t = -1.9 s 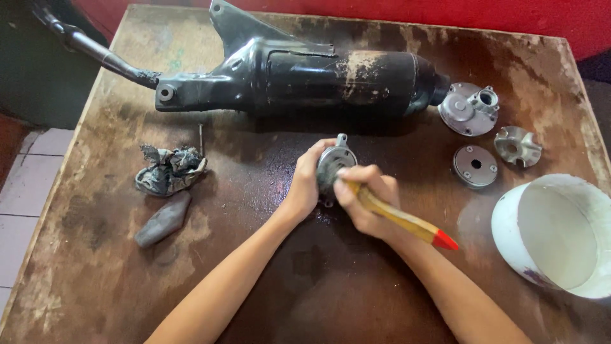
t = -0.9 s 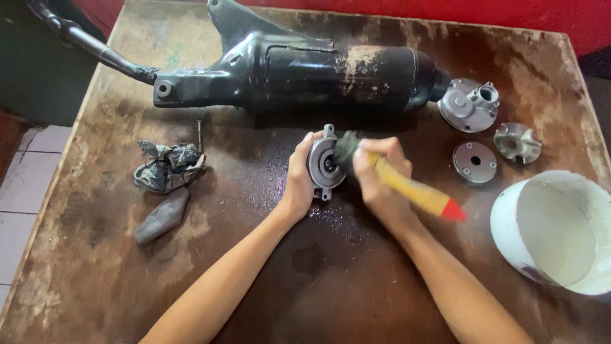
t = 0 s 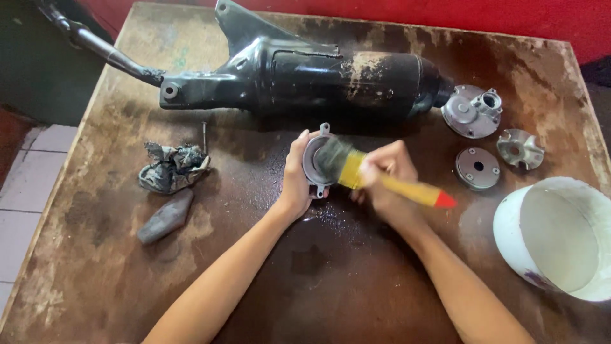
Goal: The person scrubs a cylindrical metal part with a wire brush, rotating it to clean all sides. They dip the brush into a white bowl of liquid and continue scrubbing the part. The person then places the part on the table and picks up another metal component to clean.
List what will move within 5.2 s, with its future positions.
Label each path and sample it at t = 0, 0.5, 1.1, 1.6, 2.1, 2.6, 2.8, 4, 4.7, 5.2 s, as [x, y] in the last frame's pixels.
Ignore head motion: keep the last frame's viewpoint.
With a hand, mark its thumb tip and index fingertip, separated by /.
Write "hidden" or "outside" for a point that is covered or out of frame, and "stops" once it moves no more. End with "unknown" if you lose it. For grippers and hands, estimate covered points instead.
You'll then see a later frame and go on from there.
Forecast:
cylindrical silver metal part with two mounting tabs: [322, 161] [325, 165] [332, 163] [334, 167] [331, 168] [333, 168] [329, 166] [319, 160] [328, 162] [323, 162]
yellow brush with red-tipped handle: [386, 180] [392, 182] [402, 167] [402, 171] [393, 188] [383, 197] [382, 192] [399, 173] [383, 191] [384, 190]
left hand: [298, 131]/[330, 135] [304, 134]/[333, 137] [310, 136]/[338, 137] [313, 142]/[340, 140] [311, 140]/[336, 138] [312, 141]/[337, 141] [310, 141]/[335, 140] [293, 137]/[324, 144] [305, 141]/[329, 140] [300, 138]/[330, 138]
right hand: [358, 173]/[365, 164] [364, 165]/[378, 166] [379, 151]/[392, 155] [375, 159]/[388, 167] [362, 171]/[375, 178] [362, 175]/[375, 173] [378, 157]/[389, 161] [377, 156]/[389, 160] [356, 177]/[371, 175] [358, 177]/[371, 173]

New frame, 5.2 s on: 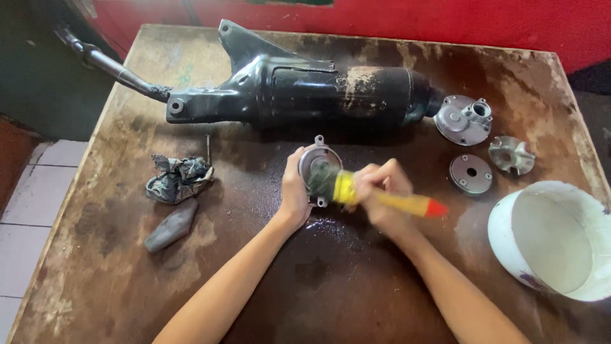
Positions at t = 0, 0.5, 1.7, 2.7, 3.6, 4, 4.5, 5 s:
yellow brush with red-tipped handle: [378, 196] [373, 203] [393, 184] [392, 180] [391, 187] [382, 194] [389, 191] [395, 179]
right hand: [353, 185]/[365, 180] [360, 180]/[376, 177] [372, 168]/[384, 173] [365, 170]/[377, 170] [380, 160]/[388, 165] [356, 181]/[370, 184] [363, 178]/[377, 180] [375, 167]/[387, 163]

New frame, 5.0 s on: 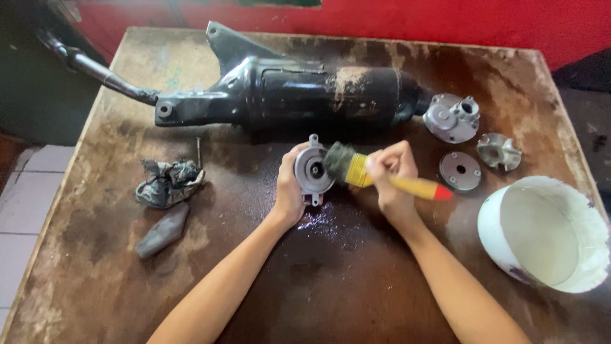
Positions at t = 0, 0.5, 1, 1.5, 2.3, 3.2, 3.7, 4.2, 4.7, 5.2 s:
cylindrical silver metal part with two mounting tabs: [314, 170] [317, 178] [323, 180] [317, 177] [314, 174] [310, 171] [308, 170] [312, 170] [315, 172] [318, 175]
yellow brush with red-tipped handle: [388, 178] [391, 182] [372, 199] [367, 194] [373, 199] [378, 189] [387, 186] [378, 199] [376, 203] [384, 198]
left hand: [291, 150]/[318, 146] [295, 154]/[320, 150] [304, 156]/[330, 156] [297, 154]/[323, 150] [292, 151]/[319, 148] [287, 151]/[312, 146] [286, 151]/[311, 149] [288, 150]/[314, 147] [291, 150]/[317, 148] [295, 152]/[319, 146]
right hand: [367, 166]/[379, 162] [372, 163]/[373, 157] [353, 177]/[358, 170] [358, 165]/[364, 163] [356, 174]/[364, 172] [348, 180]/[354, 178] [357, 176]/[361, 176] [347, 189]/[353, 190] [347, 193]/[352, 193] [353, 187]/[358, 186]

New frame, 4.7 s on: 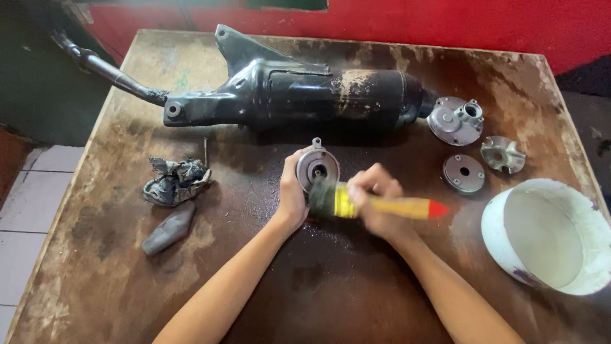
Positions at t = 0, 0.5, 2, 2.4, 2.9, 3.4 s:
cylindrical silver metal part with two mounting tabs: [318, 172] [321, 175] [343, 170] [347, 166] [346, 147] hidden
yellow brush with red-tipped handle: [378, 204] [385, 198] [392, 156] [387, 147] [385, 148] hidden
left hand: [294, 151]/[320, 149] [299, 152]/[322, 147] [350, 165]/[339, 147] [365, 170]/[348, 144] [357, 151]/[342, 128] [359, 150]/[354, 120]
right hand: [349, 193]/[354, 193] [355, 187]/[360, 186] [373, 148]/[388, 151] [370, 142]/[379, 175] [369, 138]/[384, 162] [362, 144]/[380, 112]

